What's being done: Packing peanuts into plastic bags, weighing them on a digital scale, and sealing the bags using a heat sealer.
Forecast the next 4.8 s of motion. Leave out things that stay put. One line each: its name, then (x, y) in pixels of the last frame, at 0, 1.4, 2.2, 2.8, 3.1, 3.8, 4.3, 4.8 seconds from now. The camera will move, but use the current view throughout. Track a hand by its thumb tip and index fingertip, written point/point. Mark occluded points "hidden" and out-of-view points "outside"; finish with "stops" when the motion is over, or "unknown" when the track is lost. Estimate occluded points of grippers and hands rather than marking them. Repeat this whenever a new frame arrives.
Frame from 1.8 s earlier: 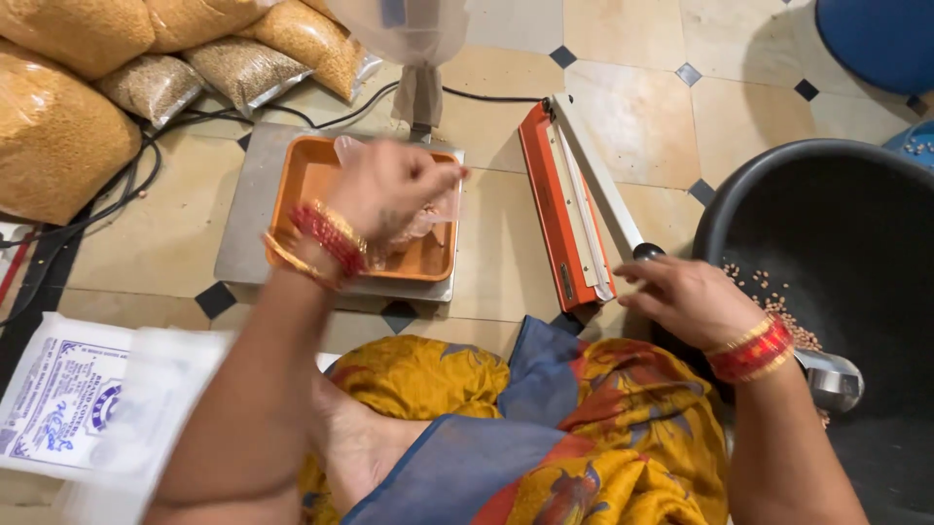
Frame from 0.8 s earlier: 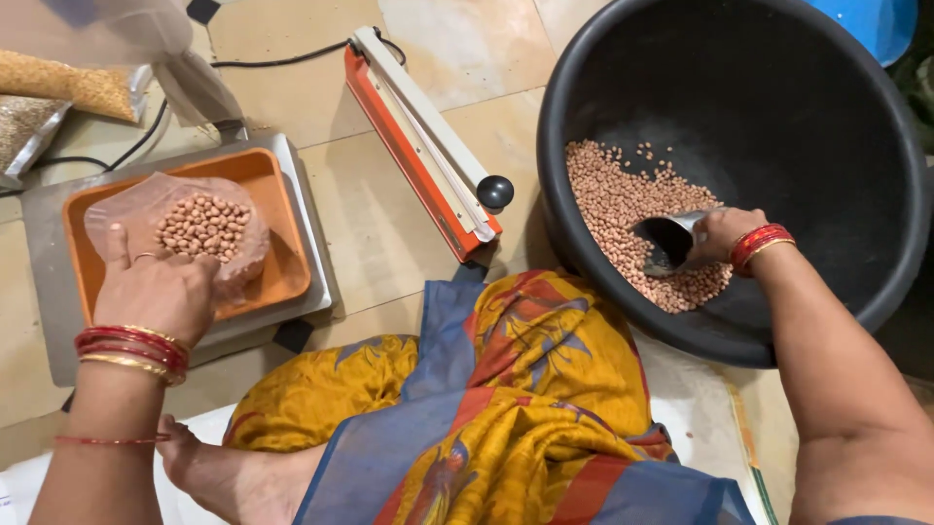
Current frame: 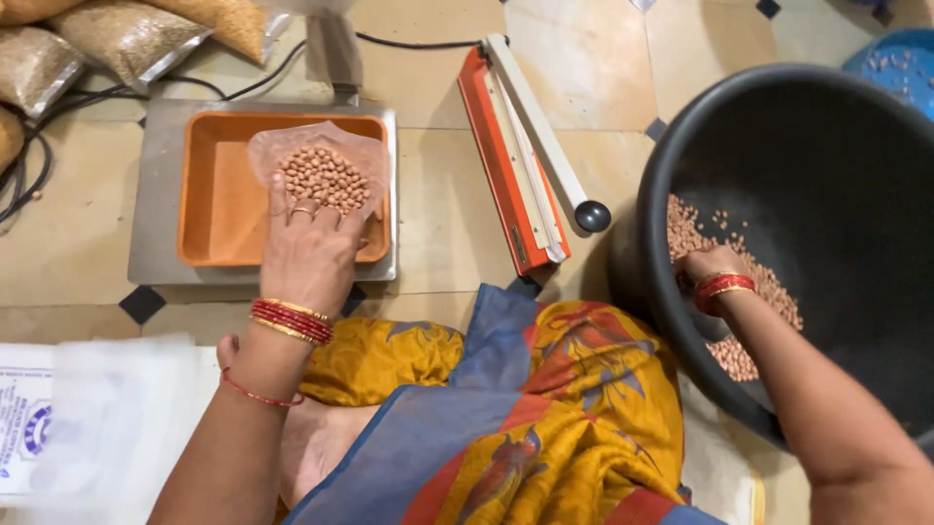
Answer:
clear plastic bag of peanuts: (321, 175) (333, 186) (333, 186) (333, 186) (333, 186) (316, 188) (305, 199) (309, 207)
steel mug: (700, 309) (273, 177) (779, 220) (740, 244) (721, 256) (378, 223) (273, 213) (511, 217)
left hand: (347, 239)/(359, 209) (482, 303)/(472, 290) (484, 300)/(473, 286) (478, 303)/(467, 288) (479, 294)/(468, 279) (360, 221)/(342, 204) (363, 226)/(358, 220) (388, 240)/(383, 211)
right hand: (681, 271)/(693, 273) (311, 207)/(337, 177) (845, 181)/(842, 209) (695, 255)/(686, 245) (767, 231)/(762, 240) (525, 137)/(533, 122) (367, 165)/(398, 146) (687, 153)/(684, 190)

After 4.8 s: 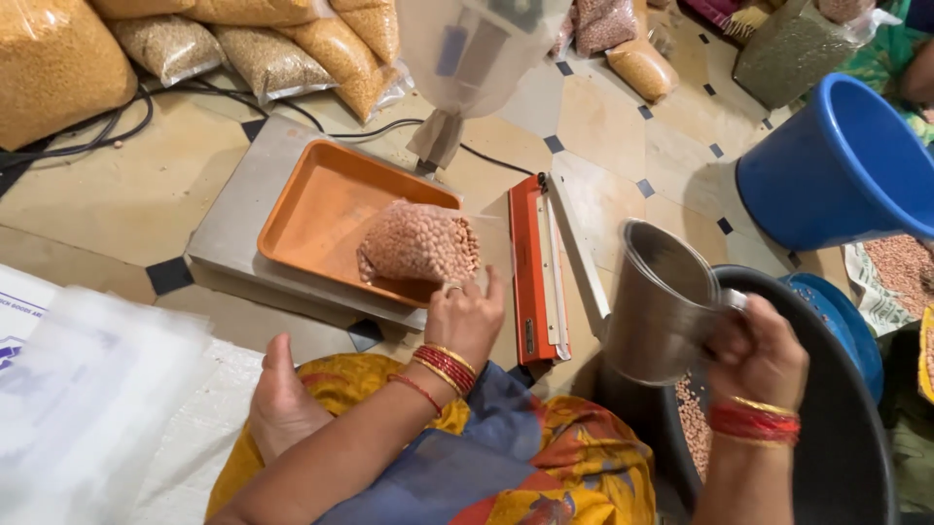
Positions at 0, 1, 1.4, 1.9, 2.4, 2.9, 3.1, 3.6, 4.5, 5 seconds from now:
clear plastic bag of peanuts: (419, 245) (439, 252) (439, 252) (435, 240) (443, 243) (443, 243) (443, 243) (443, 243) (465, 200) (572, 350)
steel mug: (664, 303) (719, 455) stops
black plastic tub with peanuts: (773, 408) (773, 408) (773, 408) (773, 408) (773, 408) (793, 441) (800, 432) (753, 389) stops
left hand: (478, 295)/(482, 269) (530, 397)/(522, 379) (487, 364)/(479, 352) (492, 364)/(484, 352) (493, 364)/(481, 350) (497, 369)/(488, 354) (504, 389)/(497, 374) (488, 363)/(486, 362) (471, 170)/(442, 168) (608, 321)/(571, 314)
right hand: (755, 303)/(748, 328) (713, 435)/(722, 436) (525, 288)/(519, 271) (479, 241)/(472, 234) (745, 350)/(740, 335) (663, 436)/(696, 436) (684, 427)/(705, 445) (523, 360)/(525, 339) (504, 343)/(504, 334) (600, 328)/(572, 312)

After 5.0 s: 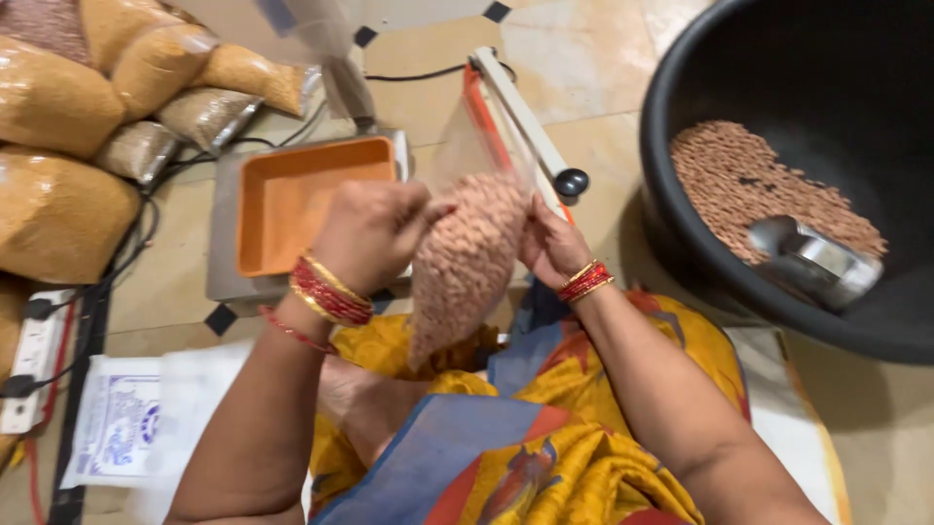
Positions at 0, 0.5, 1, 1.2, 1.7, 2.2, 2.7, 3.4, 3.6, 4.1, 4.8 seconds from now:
clear plastic bag of peanuts: (467, 248) (464, 243) (455, 249) (458, 256) (441, 257) (446, 235) (466, 234) (467, 211) (465, 209) (466, 212) (444, 208)
orange heat sealer with white lever: (514, 131) (514, 131) (514, 131) (514, 131) (514, 131) (514, 131) (514, 131) (514, 131) (514, 131) (491, 159) (482, 159)
left hand: (448, 207)/(412, 221) (422, 235)/(410, 239) (411, 228)/(413, 226) (413, 222)/(421, 228) (412, 218)/(420, 228) (443, 230)/(440, 218) (484, 300)/(487, 293) (462, 275)/(466, 276) (463, 275)/(467, 275) (466, 272)/(469, 273) (476, 243)/(477, 240)
right hand: (536, 200)/(508, 199) (520, 221)/(514, 224) (515, 220)/(514, 227) (520, 217)/(523, 233) (448, 239)/(463, 215) (473, 212)/(489, 211) (507, 186)/(521, 193) (527, 174)/(518, 177) (576, 158)/(569, 172) (545, 192)/(559, 182) (530, 195)/(538, 195)

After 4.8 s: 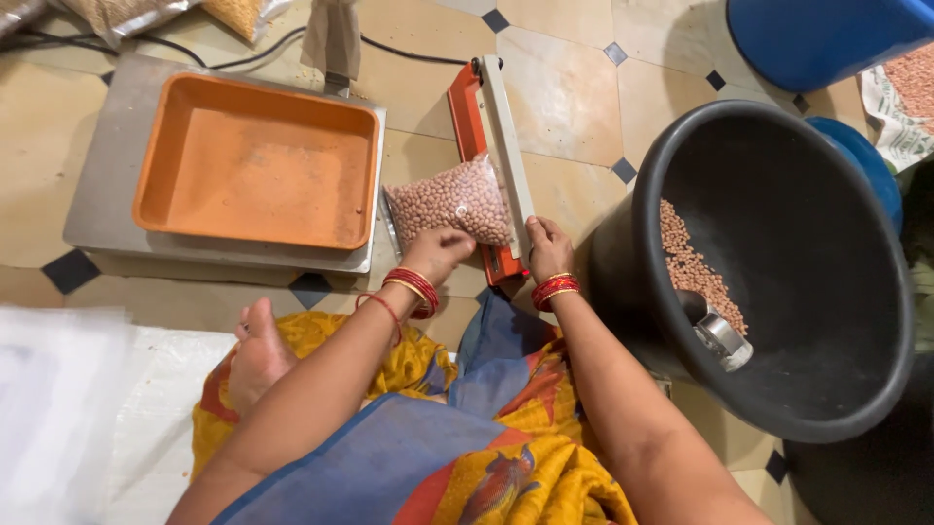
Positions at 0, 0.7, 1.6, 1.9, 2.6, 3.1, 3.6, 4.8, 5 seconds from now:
clear plastic bag of peanuts: (451, 203) (455, 205) (447, 200) (442, 203) (459, 209) (452, 224) (413, 292) hidden hidden
clear plastic bag: hidden hidden hidden hidden hidden hidden hidden (9, 338) (42, 269)
orange heat sealer with white lever: (492, 163) (499, 160) (511, 157) stops
left hand: (468, 248)/(466, 244) (449, 227)/(408, 209) (453, 228)/(406, 204) (456, 225)/(408, 202) (444, 219)/(407, 210) (428, 213)/(455, 205) (273, 260)/(287, 249) (75, 371)/(42, 376) (98, 321)/(96, 332)
right hand: (532, 218)/(533, 219) (560, 212)/(552, 209) (464, 200)/(499, 169) (458, 183)/(498, 152) (514, 221)/(486, 243) (454, 261)/(453, 249) (556, 248)/(540, 255) (498, 263)/(490, 263) (497, 265)/(490, 265)

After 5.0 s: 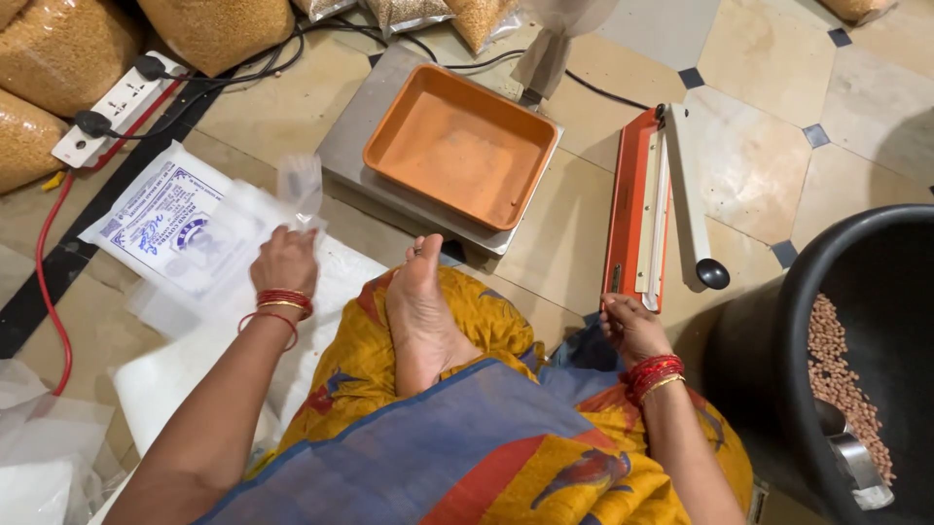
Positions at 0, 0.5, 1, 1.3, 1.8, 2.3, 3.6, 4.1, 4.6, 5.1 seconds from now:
clear plastic bag: (298, 197) (559, 278) (610, 318) (622, 352) (585, 408) (608, 395) (573, 319) (557, 333) (771, 210) (831, 272)
steel mug: (851, 459) (851, 459) (851, 459) (851, 459) (851, 459) (851, 459) (851, 459) (816, 437) (824, 437) (842, 462)
black plastic tub with peanuts: (858, 372) (858, 372) (858, 372) (858, 372) (858, 372) (858, 372) (858, 372) (858, 372) (858, 372) outside
left hand: (313, 240)/(308, 248) (588, 340)/(592, 305) (571, 309)/(578, 308) (586, 377)/(566, 366) (617, 504)/(597, 479) (575, 396)/(562, 393) (559, 390)/(615, 360) (503, 336)/(548, 289) (762, 269)/(763, 175) (813, 391)/(837, 325)
right hand: (611, 299)/(604, 299) (633, 301)/(636, 274) (638, 321)/(634, 309) (654, 333)/(673, 299) (642, 399)/(671, 351) (683, 394)/(677, 383) (545, 370)/(538, 341) (810, 467)/(839, 456) (775, 432)/(794, 432) (771, 465)/(780, 465)

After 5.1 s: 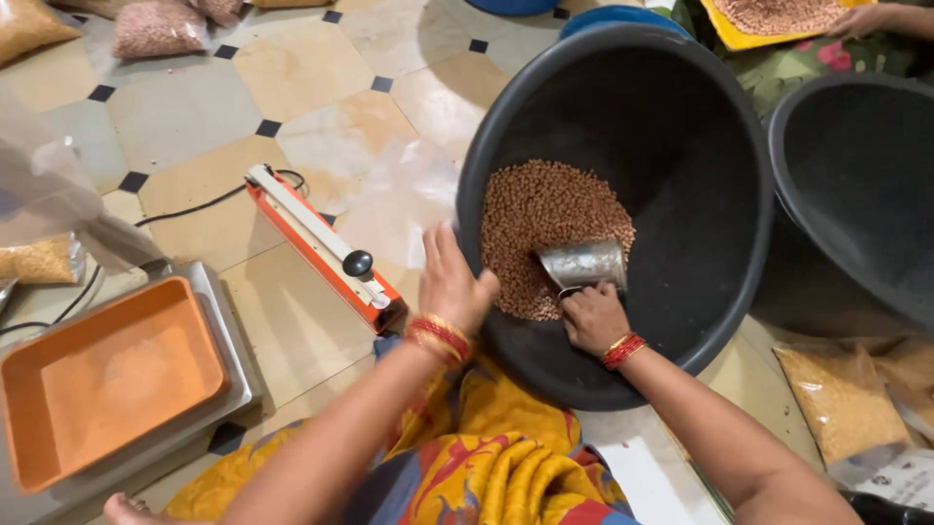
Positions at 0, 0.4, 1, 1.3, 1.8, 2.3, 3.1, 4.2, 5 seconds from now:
clear plastic bag: (401, 204) (432, 234) (427, 231) (395, 255) (285, 351) (70, 367) (94, 401) (157, 353) (155, 391)
steel mug: (584, 267) (651, 182) (563, 314) (520, 284) (545, 202) (522, 204) (84, 387) (540, 197) (525, 285)
black plastic tub with peanuts: (613, 216) (631, 239) (627, 241) (603, 225) (555, 206) stops
left hand: (486, 273)/(448, 224) (521, 333)/(476, 275) (514, 325)/(474, 267) (476, 324)/(424, 273) (177, 423)/(205, 391) (35, 436)/outside (166, 373)/(104, 329) (121, 379)/(35, 359) (293, 258)/(291, 248)
right hand: (564, 312)/(566, 306) (622, 248)/(622, 235) (559, 283)/(556, 289) (552, 257)/(555, 262) (593, 178)/(592, 189) (597, 174)/(606, 194) (118, 372)/(141, 347) (565, 172)/(582, 188) (520, 295)/(534, 288)

